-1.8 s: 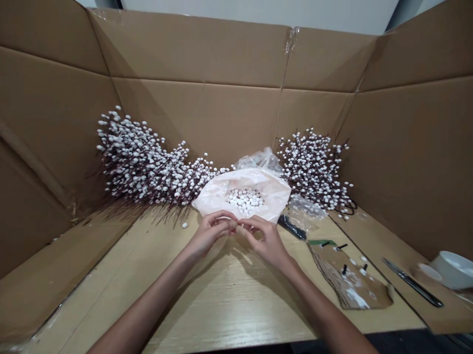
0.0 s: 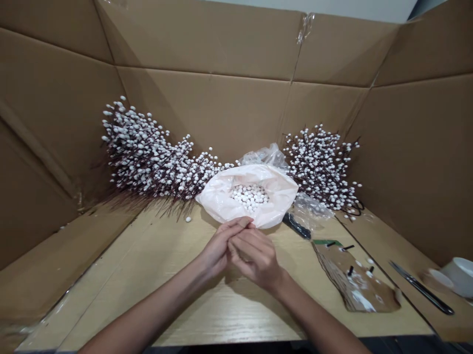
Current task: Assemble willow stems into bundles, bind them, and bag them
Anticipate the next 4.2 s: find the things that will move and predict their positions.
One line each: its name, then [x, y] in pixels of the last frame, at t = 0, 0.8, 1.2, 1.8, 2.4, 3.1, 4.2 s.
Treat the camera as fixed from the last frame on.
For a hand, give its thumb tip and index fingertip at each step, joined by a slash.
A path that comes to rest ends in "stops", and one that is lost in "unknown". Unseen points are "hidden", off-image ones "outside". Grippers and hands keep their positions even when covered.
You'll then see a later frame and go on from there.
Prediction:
left hand: [250, 223]/[247, 220] [238, 222]/[236, 237] [236, 224]/[236, 237] [239, 226]/[235, 239] [238, 225]/[236, 239] [239, 228]/[234, 241] [245, 224]/[251, 217]
right hand: [236, 244]/[228, 246] [243, 230]/[241, 229] [242, 228]/[243, 233] [242, 233]/[240, 242] [250, 232]/[246, 239] [250, 234]/[241, 233] [245, 234]/[236, 232]

